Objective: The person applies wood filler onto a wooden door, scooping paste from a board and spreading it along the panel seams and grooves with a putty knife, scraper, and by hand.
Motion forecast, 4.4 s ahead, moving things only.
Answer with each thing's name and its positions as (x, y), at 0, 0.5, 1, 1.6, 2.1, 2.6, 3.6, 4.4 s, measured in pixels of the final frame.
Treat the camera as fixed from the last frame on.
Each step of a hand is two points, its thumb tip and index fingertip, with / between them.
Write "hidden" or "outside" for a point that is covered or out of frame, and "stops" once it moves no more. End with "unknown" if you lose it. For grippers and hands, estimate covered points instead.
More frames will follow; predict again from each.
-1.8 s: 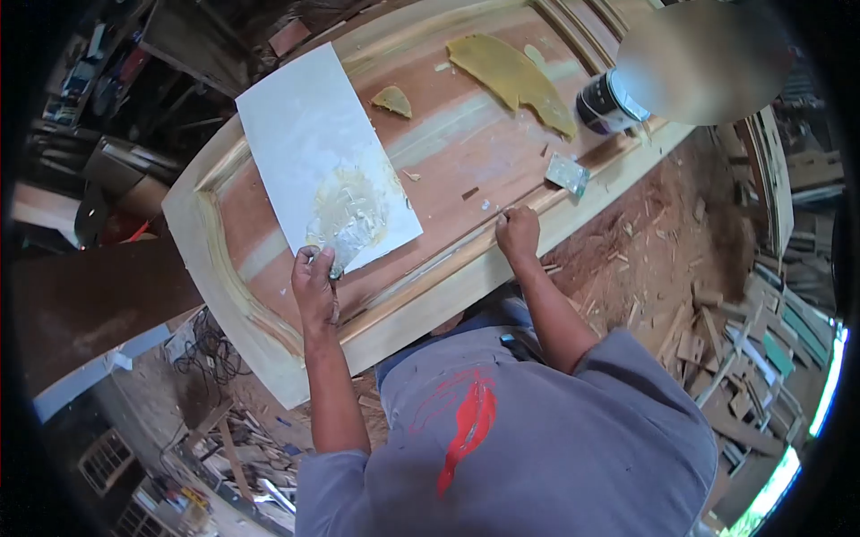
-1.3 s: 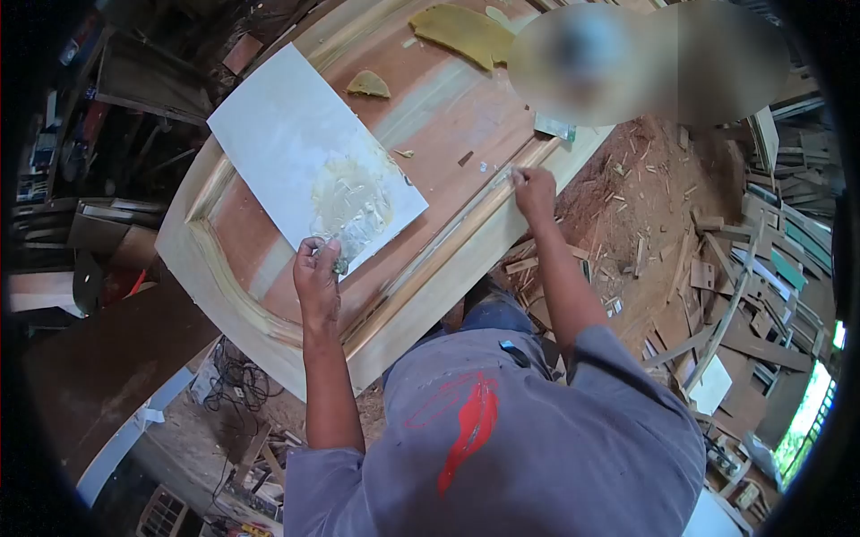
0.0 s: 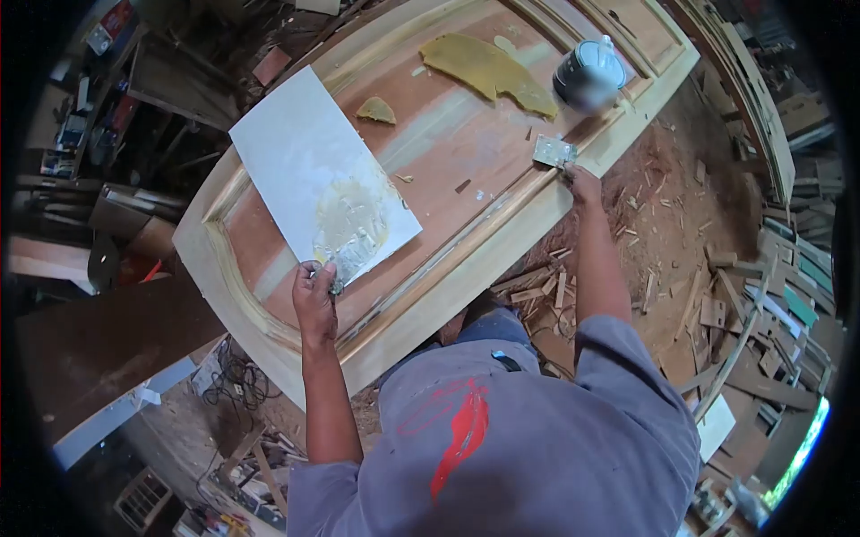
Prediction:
wide metal putty blade: (349, 262) (392, 246) (367, 250) (341, 265) (343, 264) (339, 266) (358, 249) (358, 256)
small narrow filler applicator: (564, 172) (504, 143) (398, 232) (357, 246) (340, 240) (537, 176) (512, 196) (506, 199)
green-edged scraper card: (554, 152) (484, 139) stops
left hand: (329, 265)/(322, 265) (372, 249)/(363, 252) (368, 272)/(355, 276) (348, 294)/(336, 298) (349, 291)/(339, 288) (343, 280)/(333, 282) (361, 266)/(351, 252) (359, 271)/(349, 272)
right hand: (566, 163)/(563, 161) (512, 142)/(515, 138) (405, 230)/(402, 235) (363, 242)/(360, 246) (353, 234)/(349, 237) (538, 177)/(538, 174) (511, 195)/(514, 195) (504, 200)/(509, 197)

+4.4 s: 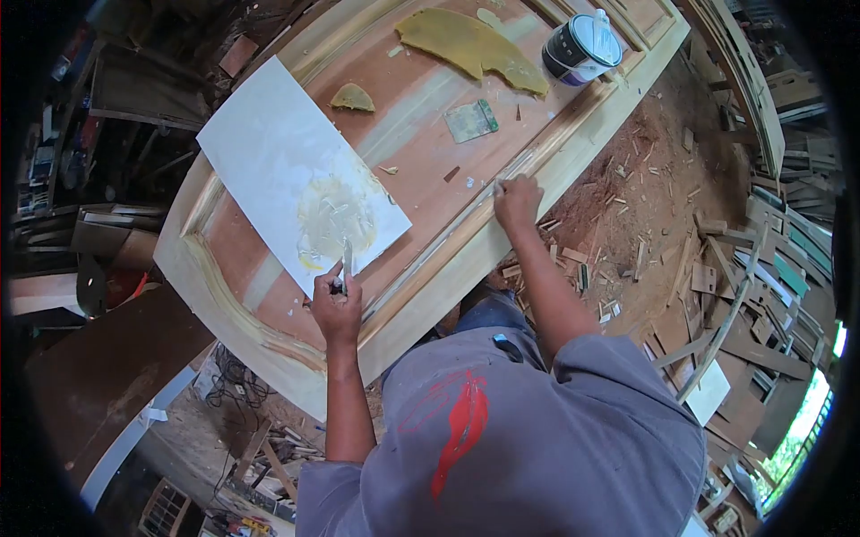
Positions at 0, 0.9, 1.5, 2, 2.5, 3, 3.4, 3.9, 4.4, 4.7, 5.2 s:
wide metal putty blade: (347, 263) (341, 271) (327, 293) (315, 306) (322, 299) (323, 296) (298, 331) (281, 357) (280, 355) (279, 355) (275, 363)
small narrow filler applicator: (499, 185) (508, 172) (486, 199) (431, 255) (513, 177) (488, 193) (432, 254) (368, 318) (413, 271) (374, 311) (347, 343)
left hand: (350, 279)/(339, 281) (345, 287)/(335, 292) (332, 309)/(321, 308) (320, 322)/(309, 313) (327, 315)/(317, 309) (327, 311)/(317, 306) (301, 345)/(291, 345) (284, 371)/(275, 365) (283, 369)/(275, 365) (283, 368)/(272, 367) (276, 374)/(269, 377)
right hand: (497, 187)/(501, 184) (508, 173)/(513, 171) (485, 199)/(491, 198) (430, 257)/(435, 254) (513, 172)/(518, 172) (489, 194)/(492, 190) (430, 254)/(435, 248) (368, 323)/(371, 318) (412, 270)/(418, 266) (373, 316)/(377, 313) (345, 345)/(348, 339)

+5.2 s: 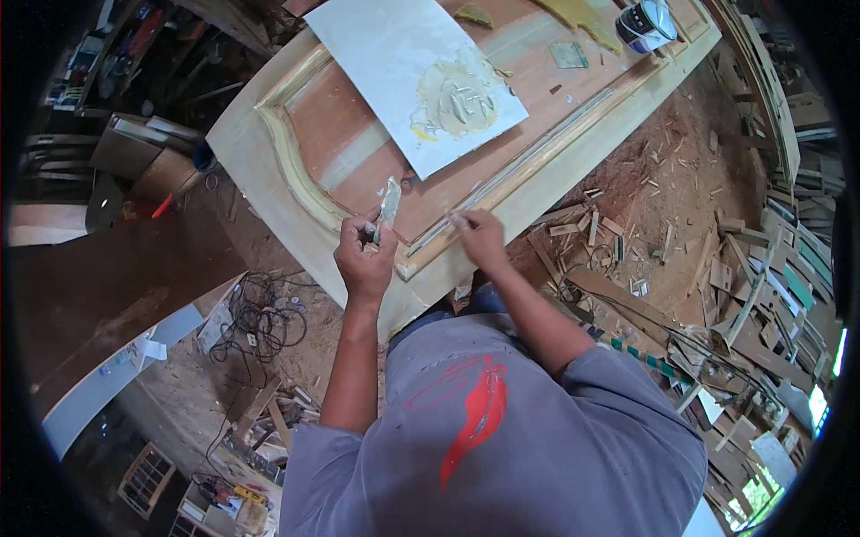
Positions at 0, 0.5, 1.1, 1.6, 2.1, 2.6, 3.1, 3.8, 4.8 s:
wide metal putty blade: (388, 207) (383, 218) (434, 192) (594, 151) (597, 163) (547, 123) (481, 106) (488, 90) (606, 107)
small narrow filler applicator: (456, 217) (444, 198) (478, 169) (598, 127) (641, 127) (568, 79) (528, 114) (495, 58) (580, 78)
left hand: (384, 225)/(373, 227) (379, 234)/(364, 240) (436, 222)/(410, 236) (593, 184)/(593, 200) (597, 186)/(601, 206) (557, 150)/(540, 168) (496, 137)/(483, 136) (500, 129)/(501, 153) (611, 167)/(612, 154)
right hand: (455, 219)/(456, 214) (454, 207)/(448, 199) (498, 171)/(484, 173) (615, 124)/(598, 128) (656, 129)/(632, 121) (589, 84)/(574, 72) (552, 116)/(528, 101) (519, 51)/(498, 56) (584, 65)/(578, 70)

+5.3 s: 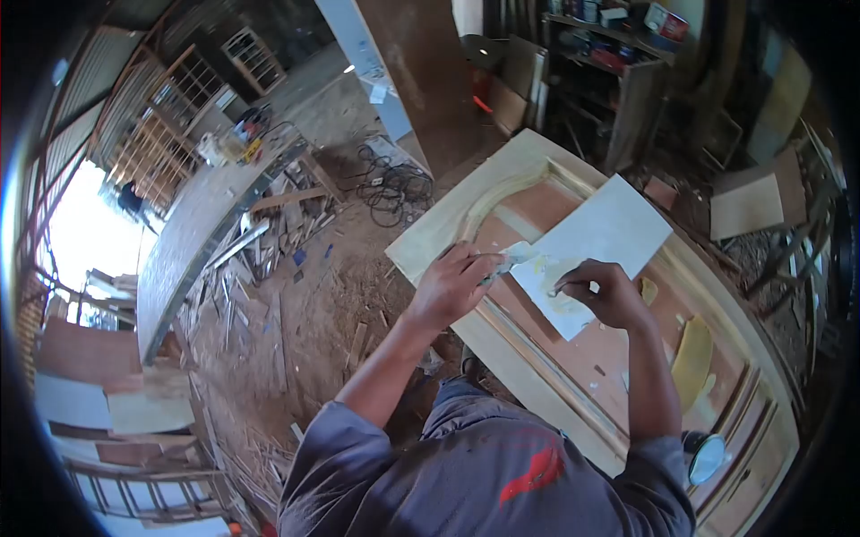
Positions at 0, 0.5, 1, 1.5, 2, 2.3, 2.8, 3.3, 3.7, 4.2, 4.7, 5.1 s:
wide metal putty blade: (512, 258) (462, 252) (459, 257) (498, 329) (495, 388) (496, 383) (455, 355) (433, 334) (464, 368) (530, 419) (578, 438) (590, 441)
small narrow filler applicator: (555, 291) (564, 259) (557, 262) (583, 366) (568, 381) (592, 390) (491, 304) (473, 292) (529, 345) (571, 387) (609, 426) (634, 452)
left hand: (491, 279)/(492, 270) (460, 264)/(446, 270) (454, 263)/(444, 268) (489, 335)/(480, 341) (486, 397)/(476, 402) (488, 391)/(478, 397) (447, 364)/(439, 369) (426, 342)/(419, 348) (456, 377)/(448, 379) (521, 428)/(512, 433) (568, 446)/(558, 451) (580, 452)/(571, 453)
right hand: (568, 291)/(562, 284) (569, 259)/(566, 254) (560, 264)/(559, 258) (587, 372)/(586, 366) (577, 388)/(571, 381) (595, 409)/(592, 405) (499, 305)/(493, 302) (479, 286)/(478, 289) (538, 343)/(531, 346) (596, 401)/(589, 402) (622, 435)/(620, 434) (642, 453)/(640, 451)

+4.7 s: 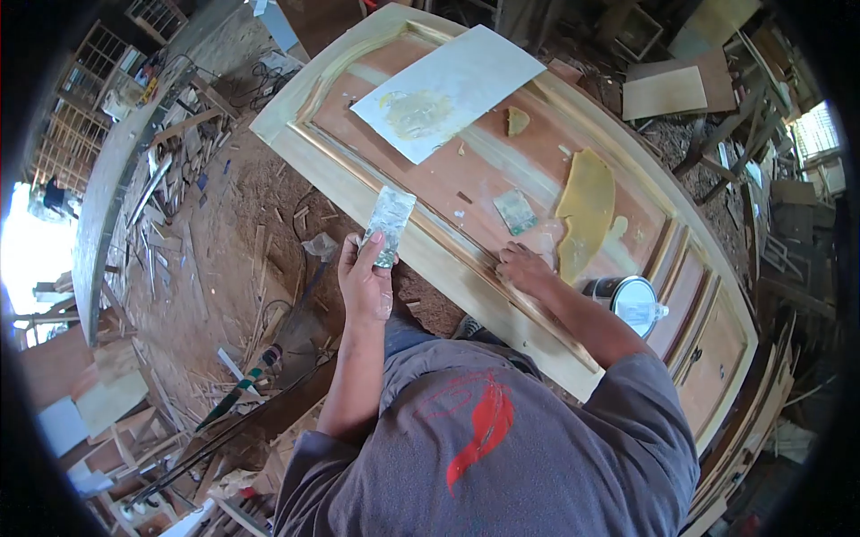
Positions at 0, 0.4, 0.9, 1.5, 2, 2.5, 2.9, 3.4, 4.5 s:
wide metal putty blade: (388, 224) (406, 228) (423, 213) (433, 223) (460, 238) (446, 212) (386, 207) (357, 200) (338, 193)
small narrow filler applicator: (484, 259) (529, 296) (568, 319) (601, 271) (629, 324) (542, 283) (456, 223) hidden (395, 181)
wood filler can: (623, 305) (623, 305) (622, 306) (647, 254) (640, 246) stops
left hand: (375, 233)/(366, 244) (394, 242)/(383, 246) (410, 220)/(401, 225) (421, 229)/(416, 230) (453, 241)/(450, 235) (434, 216)/(430, 217) (374, 216)/(369, 216) (347, 208)/(341, 213) (329, 202)/(323, 207)
right hand: (506, 274)/(505, 274) (540, 297)/(537, 296) (571, 326)/(570, 318) (608, 282)/(607, 272) (629, 334)/(628, 324) (546, 291)/(545, 285) (469, 230)/(457, 224) (452, 235)/(453, 231) (410, 185)/(400, 183)

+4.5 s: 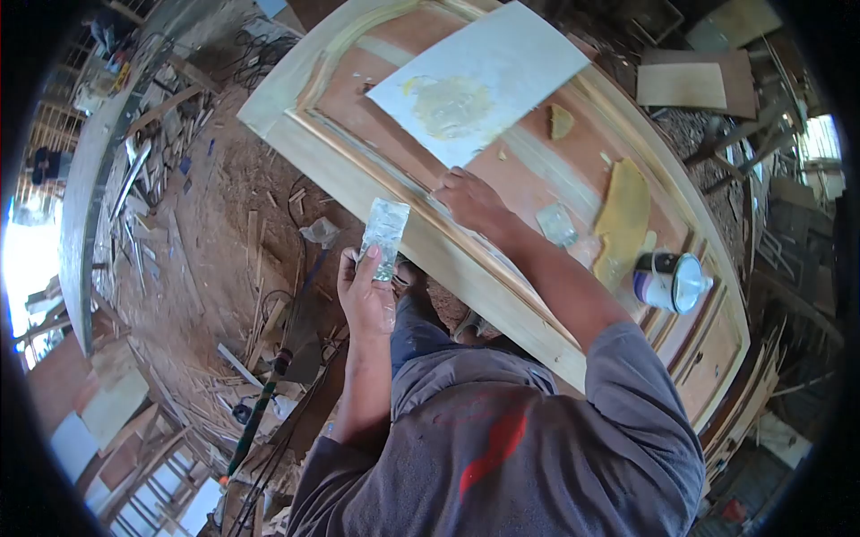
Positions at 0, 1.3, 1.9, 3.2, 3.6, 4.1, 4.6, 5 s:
wide metal putty blade: (383, 238) (293, 167) (367, 225) (381, 257) (362, 265) (371, 277) (397, 279) (435, 240)
small narrow filler applicator: (433, 196) (352, 146) (466, 231) (439, 208) (458, 227) (485, 250) (528, 283) (566, 307)
left hand: (373, 251)/(364, 256) (283, 178)/(278, 188) (356, 237)/(347, 246) (370, 275)/(362, 280) (354, 275)/(348, 285) (364, 289)/(356, 296) (386, 293)/(376, 297) (421, 251)/(408, 257)
right hand: (451, 202)/(439, 198) (360, 138)/(355, 143) (475, 236)/(476, 237) (473, 224)/(467, 218) (486, 239)/(473, 234) (508, 263)/(505, 260) (550, 298)/(544, 291) (567, 310)/(569, 303)

